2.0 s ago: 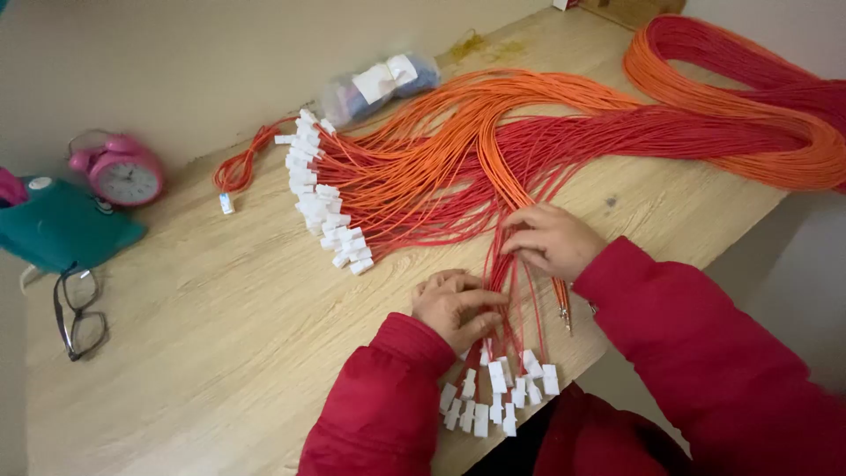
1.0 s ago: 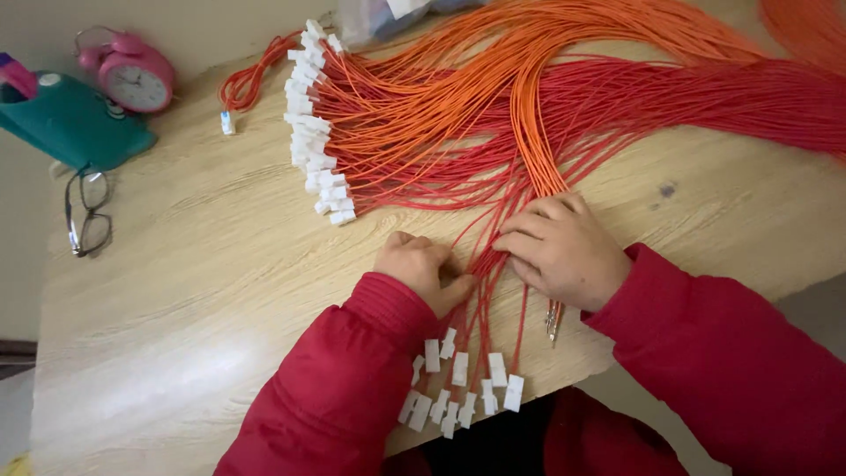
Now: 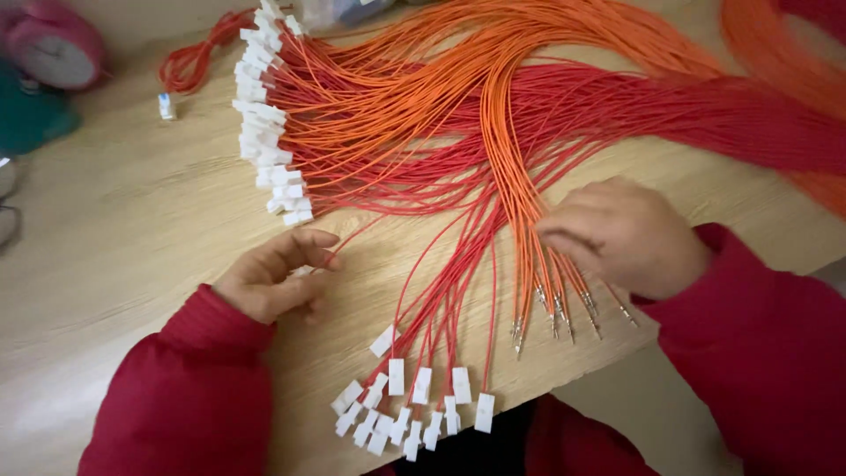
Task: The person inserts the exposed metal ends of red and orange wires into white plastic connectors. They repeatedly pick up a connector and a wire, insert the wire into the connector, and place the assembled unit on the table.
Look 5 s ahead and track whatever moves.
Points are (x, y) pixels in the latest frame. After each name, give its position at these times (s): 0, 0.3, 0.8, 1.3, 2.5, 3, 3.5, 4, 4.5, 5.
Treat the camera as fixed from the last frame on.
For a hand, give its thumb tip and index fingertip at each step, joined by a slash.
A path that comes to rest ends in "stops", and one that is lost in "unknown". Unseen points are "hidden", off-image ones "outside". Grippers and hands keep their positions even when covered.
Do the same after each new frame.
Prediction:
white connector on red wire: (301, 272) (282, 247) (275, 245) (262, 223) hidden (287, 106) (274, 96) (281, 91) (286, 96) (296, 101)
orange wire with metal tip: hidden hidden hidden (564, 180) (399, 43) (315, 64) (298, 59) (308, 61) (303, 61) (292, 71)
left hand: (322, 281)/(334, 245) (296, 251)/(301, 226) (296, 242)/(300, 219) (284, 220)/(285, 199) (280, 111)/(278, 96) (297, 98)/(293, 85) (268, 98)/(260, 70) (257, 87)/(267, 70) (264, 88)/(268, 69) (282, 86)/(285, 80)
right hand: (544, 244)/(535, 238) (508, 242)/(510, 230) (524, 221)/(531, 179) (570, 200)/(564, 158) (392, 49)/(381, 45) (316, 64)/(311, 71) (303, 53)/(300, 56) (315, 64)/(313, 67) (307, 59)/(305, 68) (299, 70)/(291, 69)

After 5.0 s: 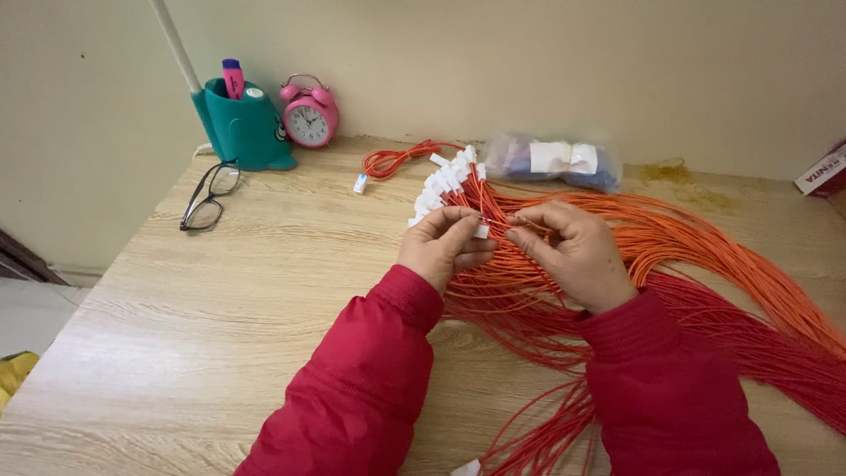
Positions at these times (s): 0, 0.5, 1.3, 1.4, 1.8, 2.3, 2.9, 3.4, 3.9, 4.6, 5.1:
white connector on red wire: (480, 231) (466, 223) (476, 224) (477, 225) (482, 229) (481, 226) (482, 232) (479, 231) (439, 233) (460, 235) (475, 236)
orange wire with metal tip: hidden hidden hidden hidden hidden hidden hidden hidden hidden (552, 385) (557, 256)
left hand: (477, 218)/(478, 214) (456, 217)/(462, 207) (463, 215)/(469, 208) (462, 215)/(471, 208) (466, 217)/(477, 211) (464, 219)/(474, 212) (467, 221)/(476, 215) (464, 221)/(472, 215) (449, 210)/(441, 193) (455, 208)/(457, 191) (454, 203)/(501, 219)
right hand: (514, 224)/(509, 221) (524, 219)/(520, 226) (520, 223)/(519, 233) (520, 222)/(518, 233) (519, 224)/(517, 235) (517, 226)/(516, 237) (511, 233)/(513, 239) (506, 226)/(503, 237) (525, 291)/(508, 296) (525, 397)/(522, 394) (558, 256)/(555, 256)

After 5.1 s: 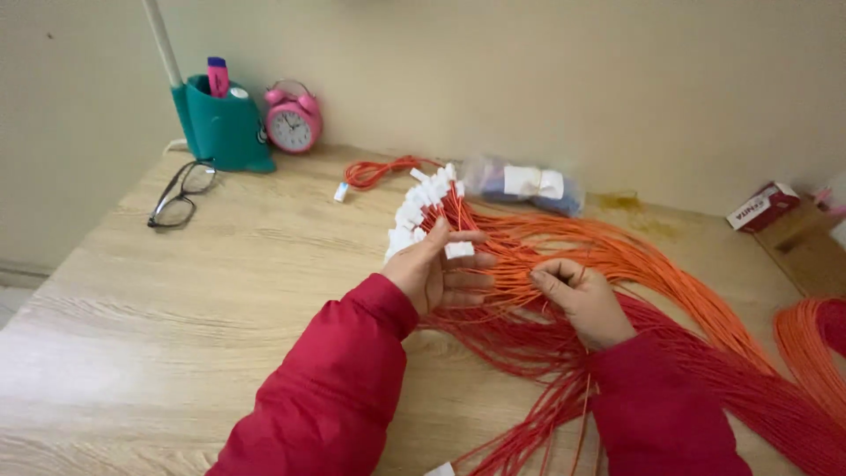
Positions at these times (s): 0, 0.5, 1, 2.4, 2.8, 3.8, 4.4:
white connector on red wire: (459, 250) (455, 227) (450, 227) (445, 236) (448, 235) stops
orange wire with metal tip: (531, 272) (530, 271) (546, 253) (498, 243) (493, 242) stops
left hand: (441, 217)/(483, 235) (446, 225)/(456, 217) (441, 230)/(451, 209) (444, 236)/(440, 209) (442, 235)/(438, 211) (446, 237)/(442, 215) (448, 238)/(444, 218)
right hand: (533, 272)/(529, 273) (532, 274)/(529, 275) (584, 278)/(561, 230) (507, 242)/(501, 240) (503, 246)/(502, 245) stops

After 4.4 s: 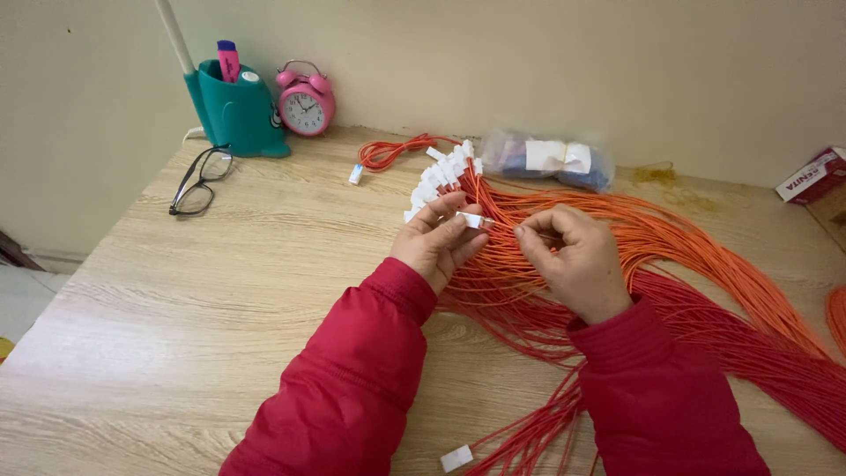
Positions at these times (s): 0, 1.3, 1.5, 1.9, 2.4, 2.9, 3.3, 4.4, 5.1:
white connector on red wire: (469, 219) (477, 221) (472, 216) (457, 219) (451, 223) (445, 226) stops
bunch of red wires with white connectors: (534, 431) (534, 431) (534, 431) (534, 431) (491, 472) outside outside outside outside
left hand: (464, 219)/(460, 197) (474, 221)/(470, 201) (463, 214)/(461, 197) (447, 214)/(447, 198) (446, 223)/(452, 202) (493, 373)/(503, 351) (552, 413)/(534, 396) (523, 381)/(516, 379) outside/(459, 474)
right hand: (523, 230)/(521, 232) (511, 236)/(513, 234) (515, 232)/(516, 232) (547, 399)/(537, 395) (593, 426)/(551, 404) (588, 405)/(571, 384) (610, 408)/(599, 403) (548, 378)/(533, 354) (518, 427)/(524, 415)

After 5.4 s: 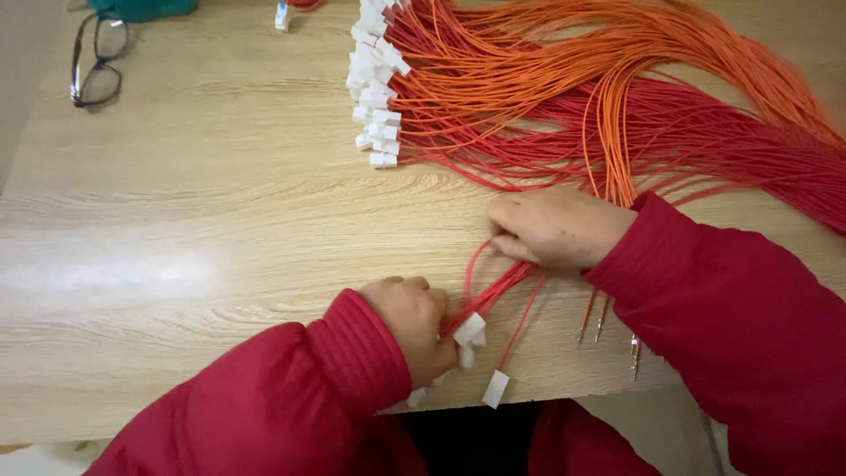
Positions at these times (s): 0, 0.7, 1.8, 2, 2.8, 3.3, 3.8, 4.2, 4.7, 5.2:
bunch of red wires with white connectors: (476, 311) (471, 286) stops
white connector on red wire: hidden (408, 182) (426, 141) (413, 121) (412, 143) (418, 98) (413, 105) (421, 110) (415, 107) (414, 105)
orange wire with metal tip: hidden hidden hidden hidden (616, 195) (392, 129) (459, 80) (423, 90) (442, 75) (453, 90)
left hand: (466, 346)/(429, 321) (400, 216)/(392, 167) (424, 157)/(427, 131) (413, 139)/(414, 111) (408, 122)/(412, 118) (412, 95)/(416, 76) (402, 86)/(410, 88) (415, 92)/(420, 94) (404, 99)/(411, 84) (397, 91)/(406, 93)
right hand: (499, 245)/(505, 237) (512, 156)/(500, 159) (537, 137)/(519, 136) (602, 91)/(584, 72) (612, 157)/(599, 147) (459, 80)/(439, 75) (505, 77)/(499, 70) (426, 94)/(417, 94) (453, 71)/(444, 75) (467, 93)/(457, 88)

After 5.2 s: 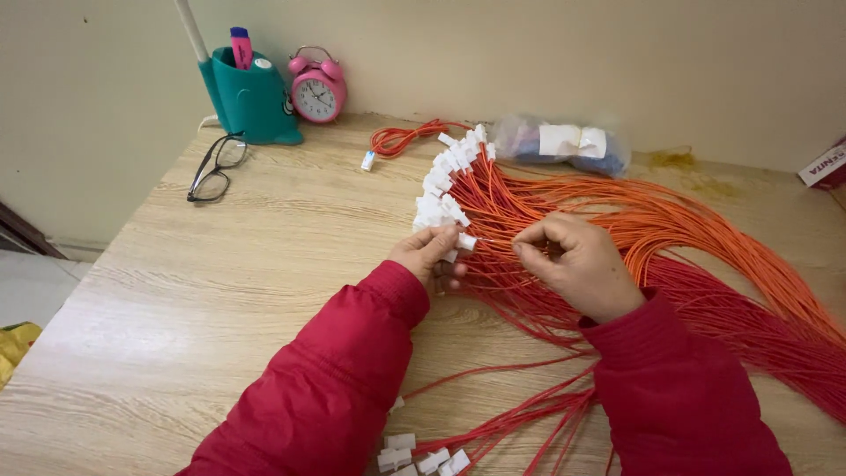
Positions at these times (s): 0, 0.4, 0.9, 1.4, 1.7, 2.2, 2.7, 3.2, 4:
orange wire with metal tip: (509, 243) (506, 249) (506, 251) (506, 251) (504, 251) (496, 254) (491, 254) (490, 255) (497, 252)
left hand: (455, 230)/(459, 231) (458, 224)/(456, 233) (462, 223)/(461, 249) (458, 222)/(463, 248) (458, 223)/(463, 248) (463, 227)/(467, 252) (461, 228)/(465, 251) (460, 228)/(467, 251) (467, 238)/(471, 244)
right hand: (520, 248)/(512, 242) (517, 251)/(513, 253) (518, 251)/(515, 257) (518, 253)/(520, 257) (518, 251)/(520, 259) (505, 254)/(516, 263) (504, 254)/(505, 256) (497, 256)/(503, 259) (507, 250)/(513, 258)

